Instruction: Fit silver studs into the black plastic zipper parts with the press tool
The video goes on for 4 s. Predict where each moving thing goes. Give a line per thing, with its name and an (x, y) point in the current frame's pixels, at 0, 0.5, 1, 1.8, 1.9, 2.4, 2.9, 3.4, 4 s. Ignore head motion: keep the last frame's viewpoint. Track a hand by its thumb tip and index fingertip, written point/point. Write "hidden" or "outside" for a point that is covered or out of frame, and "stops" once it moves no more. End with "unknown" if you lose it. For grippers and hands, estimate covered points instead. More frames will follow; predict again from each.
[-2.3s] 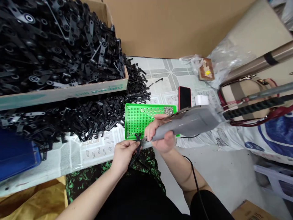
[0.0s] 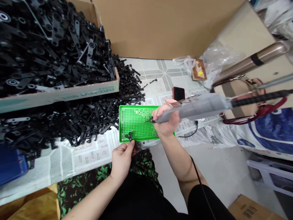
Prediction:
grey electric press tool: (195, 108) (175, 129) (176, 133) (176, 140) (177, 140) (174, 138) (174, 151) (172, 92) (167, 105)
right hand: (173, 112)/(166, 104) (161, 139)/(149, 124) (160, 143)/(149, 126) (160, 148)/(151, 128) (160, 148)/(151, 128) (157, 146)/(148, 128) (136, 166)/(134, 138) (155, 95)/(153, 89) (147, 106)/(150, 102)

